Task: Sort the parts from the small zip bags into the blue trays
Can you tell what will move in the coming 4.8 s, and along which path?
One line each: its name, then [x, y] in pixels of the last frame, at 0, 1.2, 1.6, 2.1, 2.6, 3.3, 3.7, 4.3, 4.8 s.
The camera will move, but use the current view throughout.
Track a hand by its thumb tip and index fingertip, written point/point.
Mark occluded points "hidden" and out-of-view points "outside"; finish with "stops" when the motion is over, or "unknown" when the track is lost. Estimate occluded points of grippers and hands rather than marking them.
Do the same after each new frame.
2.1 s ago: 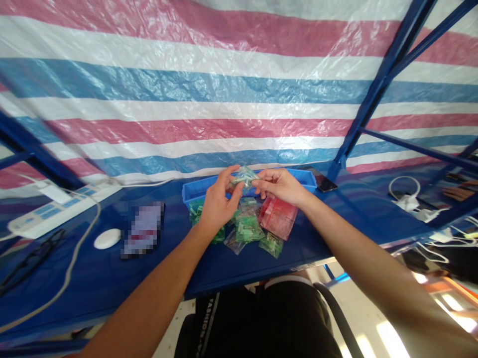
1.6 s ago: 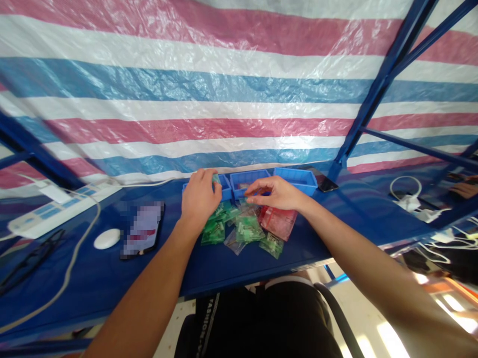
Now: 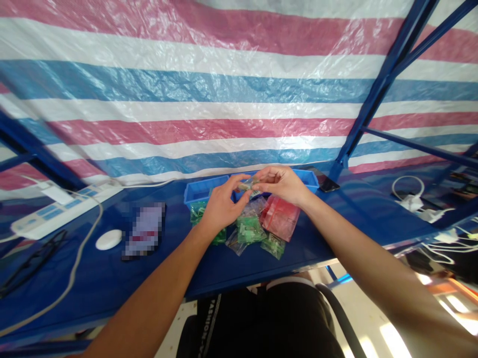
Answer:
small clear zip bag with dark part: hidden hidden hidden hidden [256, 206] [256, 206] [254, 205] [253, 189] [248, 187]
left hand: [251, 193]/[250, 177] [256, 198]/[257, 179] [249, 190]/[250, 183] [254, 196]/[256, 177] [243, 186]/[242, 174] [228, 187]/[231, 186] [244, 192]/[248, 191] [254, 197]/[252, 173] [249, 194]/[247, 168]
right hand: [255, 189]/[256, 180] [257, 184]/[255, 177] [258, 176]/[256, 185] [255, 182]/[258, 185] [257, 179]/[253, 177] [252, 201]/[250, 195] [257, 211]/[249, 206] [257, 188]/[253, 179] [254, 191]/[252, 178]

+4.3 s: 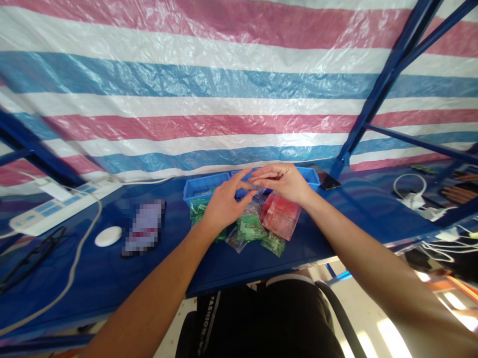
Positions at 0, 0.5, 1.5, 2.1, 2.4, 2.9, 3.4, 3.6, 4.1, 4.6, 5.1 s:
small clear zip bag with dark part: [253, 186] [249, 184] [249, 183] [254, 183] [250, 182] [250, 181] [252, 178] [250, 182] [264, 161] [272, 164] hidden
left hand: [254, 195]/[253, 169] [249, 191]/[248, 165] [250, 193]/[253, 173] [253, 189]/[257, 180] [250, 186]/[248, 174] [252, 189]/[255, 177] [249, 185]/[253, 177] [250, 186]/[250, 170] [267, 212]/[270, 201] [269, 219]/[275, 203] [274, 228]/[278, 202]
right hand: [257, 185]/[254, 176] [255, 188]/[252, 175] [253, 190]/[252, 180] [257, 180]/[254, 181] [256, 183]/[253, 186] [256, 179]/[258, 185] [257, 178]/[255, 181] [255, 185]/[252, 179] [266, 164]/[266, 163] [271, 163]/[268, 161] [292, 171]/[284, 169]

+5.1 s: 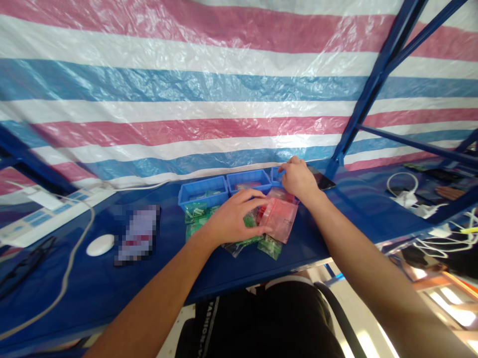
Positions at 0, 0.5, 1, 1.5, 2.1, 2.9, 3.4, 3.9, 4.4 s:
pink zip bag with small part: [278, 218] [278, 217] [279, 211] [268, 199] [251, 183] [252, 182] [251, 179] [254, 189] [255, 191]
left hand: [270, 231]/[274, 205] [272, 240]/[277, 215] [268, 223]/[272, 223] [258, 201]/[261, 199] [248, 191]/[241, 172] [261, 205]/[262, 192] [249, 193]/[253, 193] [244, 187]/[246, 184] [244, 187]/[243, 179]
right hand: [287, 173]/[280, 171] [273, 170]/[271, 170] [269, 169]/[269, 173] [263, 164]/[264, 174] [259, 172]/[256, 167] [258, 170]/[260, 166] [256, 171]/[255, 168] [255, 182]/[253, 179] [255, 183]/[252, 179]

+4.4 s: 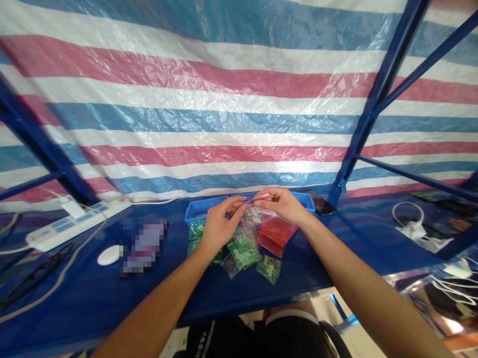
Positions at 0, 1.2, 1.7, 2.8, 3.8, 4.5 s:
pink zip bag with small part: [256, 212] [252, 205] [254, 202] [254, 199] hidden hidden
left hand: [247, 208]/[246, 200] [248, 207]/[243, 193] [249, 207]/[244, 192] [261, 228]/[264, 226] [272, 242]/[279, 240] [271, 246]/[283, 240]
right hand: [257, 204]/[255, 200] [258, 205]/[256, 196] [259, 204]/[261, 202] [262, 193]/[258, 192] [262, 191]/[263, 195] [273, 182]/[269, 190]

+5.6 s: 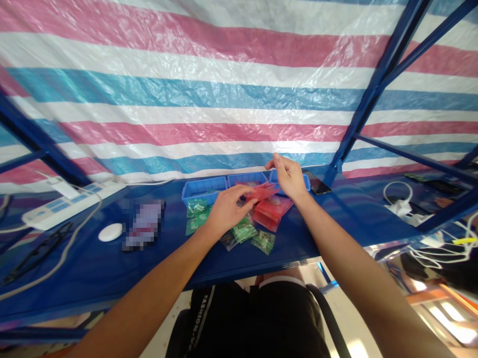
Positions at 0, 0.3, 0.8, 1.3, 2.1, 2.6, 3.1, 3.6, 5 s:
pink zip bag with small part: [259, 192] [244, 184] [240, 185] [245, 180] [240, 185] [242, 180] [247, 179] [241, 178] [244, 187]
left hand: [255, 198]/[257, 194] [245, 187]/[244, 178] [237, 183]/[235, 173] [240, 183]/[229, 167] [249, 190]/[248, 183] [242, 185]/[238, 171] [253, 193]/[250, 180] [242, 183]/[238, 175] [241, 182]/[239, 178]
right hand: [277, 155]/[266, 171] [273, 157]/[265, 172] [251, 182]/[250, 167] [255, 176]/[254, 170] [252, 181]/[248, 180] [249, 188]/[248, 182] [252, 181]/[253, 179] [251, 184]/[249, 175] [253, 179]/[253, 171]

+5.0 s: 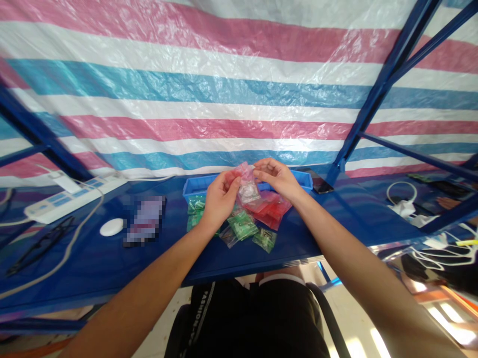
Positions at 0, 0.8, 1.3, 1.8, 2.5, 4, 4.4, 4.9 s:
pink zip bag with small part: [246, 184] [250, 177] [247, 178] [249, 196] [254, 187] [239, 169] [249, 174] [250, 181]
left hand: [242, 179]/[241, 175] [258, 197]/[256, 177] [244, 181]/[245, 178] [246, 182]/[244, 172] [242, 178]/[243, 171] [240, 180]/[239, 164] [249, 184]/[248, 171] [249, 190]/[244, 184]
right hand: [255, 176]/[255, 168] [256, 175]/[253, 165] [261, 162]/[254, 175] [250, 182]/[258, 190] [252, 180]/[254, 179] [264, 161]/[268, 156] [264, 161]/[268, 156] [262, 164]/[264, 160]

